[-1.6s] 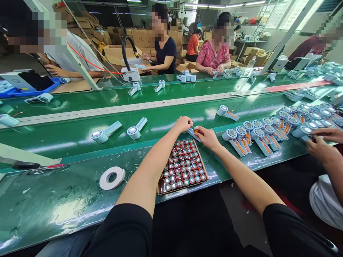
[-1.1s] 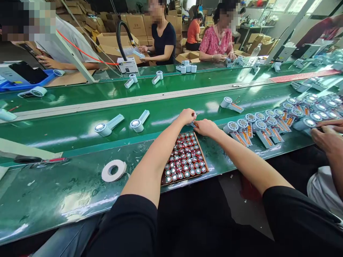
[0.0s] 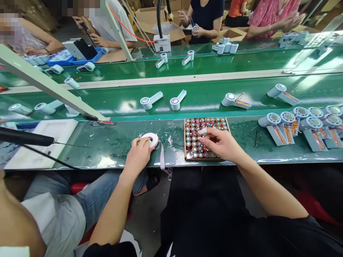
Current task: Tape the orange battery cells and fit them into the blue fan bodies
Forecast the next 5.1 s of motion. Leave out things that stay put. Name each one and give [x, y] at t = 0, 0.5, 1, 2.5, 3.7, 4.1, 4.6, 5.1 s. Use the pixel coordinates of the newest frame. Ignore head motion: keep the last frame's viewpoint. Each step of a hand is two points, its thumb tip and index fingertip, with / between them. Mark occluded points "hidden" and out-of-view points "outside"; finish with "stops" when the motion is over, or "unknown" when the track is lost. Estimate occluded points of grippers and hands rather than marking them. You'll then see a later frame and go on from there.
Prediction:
white tape roll: [150, 141] [135, 146] [170, 153] [179, 140] hidden [147, 134] stops
orange battery cell: hidden hidden hidden [271, 127] [259, 112] [229, 107] [230, 106] [221, 113]
light blue fan body: [177, 100] [177, 100] [177, 100] [177, 100] [227, 111] [225, 108] [222, 111] [220, 109]
left hand: [151, 148]/[151, 146] [145, 158]/[143, 151] [164, 162]/[172, 161] [184, 149]/[179, 149] [211, 113]/[214, 115] [213, 114]/[214, 112] [216, 109]/[216, 108] [218, 106]/[216, 106]
right hand: [201, 141]/[198, 137] [173, 202]/[179, 199] [190, 148]/[188, 148] [274, 129]/[279, 122] [258, 114]/[264, 103] [228, 108]/[228, 104] [228, 105]/[228, 100] [223, 115]/[219, 113]

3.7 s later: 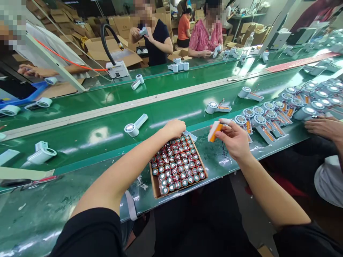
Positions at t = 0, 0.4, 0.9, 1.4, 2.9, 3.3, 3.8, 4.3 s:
white tape roll: hidden [104, 188] [104, 188] [104, 188] [112, 187] [111, 183] stops
orange battery cell: [215, 131] [192, 128] [192, 127] [188, 133] [190, 124] [207, 135] [212, 139] [213, 141]
light blue fan body: [189, 135] [186, 132] [185, 135] [182, 133] [182, 121] [201, 135] [211, 137] [212, 138]
left hand: [179, 134]/[183, 134] [182, 135]/[182, 132] [183, 129]/[183, 128] [184, 126]/[183, 126] [113, 190]/[113, 181] [197, 132]/[200, 120] [207, 137]/[207, 137] [208, 141]/[209, 138]
right hand: [215, 134]/[217, 122] [191, 130]/[191, 124] [190, 126]/[190, 120] [191, 134]/[188, 132] [192, 121]/[195, 126] [204, 132]/[205, 133] [210, 135]/[211, 139] [218, 135]/[215, 139]

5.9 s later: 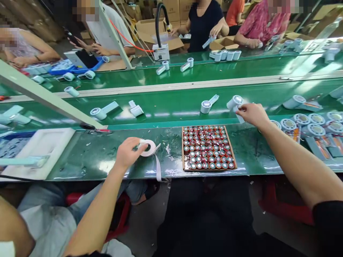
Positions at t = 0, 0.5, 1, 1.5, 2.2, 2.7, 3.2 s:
white tape roll: [146, 148] [154, 152] [144, 145] [168, 157] [180, 154] [146, 154] hidden
orange battery cell: hidden hidden hidden [191, 152] [204, 149] [315, 128] [295, 141]
light blue fan body: [208, 104] [208, 104] [208, 104] [208, 104] [208, 104] [208, 104] [243, 88]
left hand: [148, 144]/[147, 141] [153, 162]/[153, 162] [155, 163]/[156, 157] [164, 168]/[170, 166] [180, 166]/[186, 164] [155, 163]/[154, 159] [239, 101]/[234, 94]
right hand: [236, 111]/[238, 110] [177, 172]/[176, 154] [187, 156]/[187, 151] [190, 152]/[188, 150] [203, 151]/[206, 139] [316, 128]/[319, 124] [297, 141]/[300, 137]

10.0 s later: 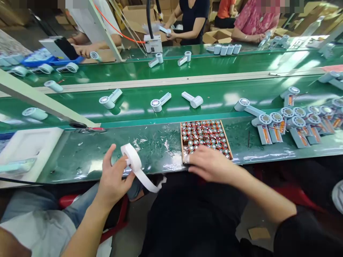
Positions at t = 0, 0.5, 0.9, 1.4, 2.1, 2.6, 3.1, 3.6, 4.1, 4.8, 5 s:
white tape roll: [131, 157] [165, 155] [181, 154] [186, 148] hidden hidden hidden hidden hidden hidden hidden
orange battery cell: hidden [195, 154] [204, 170] [219, 149] [289, 156] [303, 167] [278, 121] [246, 100] [246, 103] [248, 102] [250, 112]
light blue fan body: [247, 107] [247, 107] [247, 107] [247, 107] [247, 107] [267, 95] [233, 102] [235, 104] [236, 103] [244, 99] [244, 108]
left hand: [134, 167]/[137, 162] [155, 163]/[163, 164] [170, 160]/[180, 161] [187, 159]/[191, 152] [166, 124]/[164, 121] [256, 97]/[259, 98] [223, 105]/[225, 107] [228, 103]/[229, 105] [234, 105]/[235, 103] [232, 102]/[235, 106] [228, 111]/[230, 114]
right hand: [189, 175]/[185, 171] [205, 150]/[199, 145] [198, 162]/[199, 142] [215, 147]/[221, 135] [282, 156]/[291, 151] [296, 168]/[305, 172] [266, 129]/[282, 122] [241, 106]/[245, 99] [240, 109]/[244, 103] [245, 108]/[243, 106] [245, 118]/[243, 115]

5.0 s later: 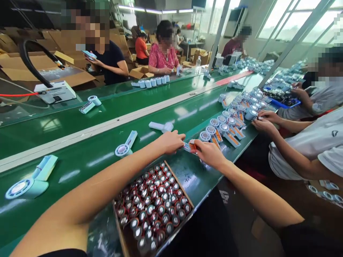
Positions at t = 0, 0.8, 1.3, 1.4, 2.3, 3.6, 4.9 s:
orange battery cell: [192, 147] [191, 172] hidden hidden hidden [185, 150] [185, 150]
light blue fan body: [185, 146] [183, 165] [182, 167] [183, 165] [184, 125] [181, 146] [181, 146]
light blue fan body: [126, 145] [126, 145] [126, 145] [126, 145] [139, 148] [112, 238] [112, 238]
light blue fan body: [162, 127] [162, 127] [162, 127] [162, 127] [162, 127] [187, 169] [172, 200]
left hand: [176, 150]/[179, 150] [185, 163]/[182, 159] [187, 150]/[183, 147] [187, 150]/[184, 146] [142, 157]/[150, 148] outside outside
right hand: [193, 150]/[190, 147] [192, 165]/[188, 158] [187, 168]/[184, 160] [190, 169]/[187, 162] [188, 124]/[190, 124] [194, 173]/[198, 165] outside

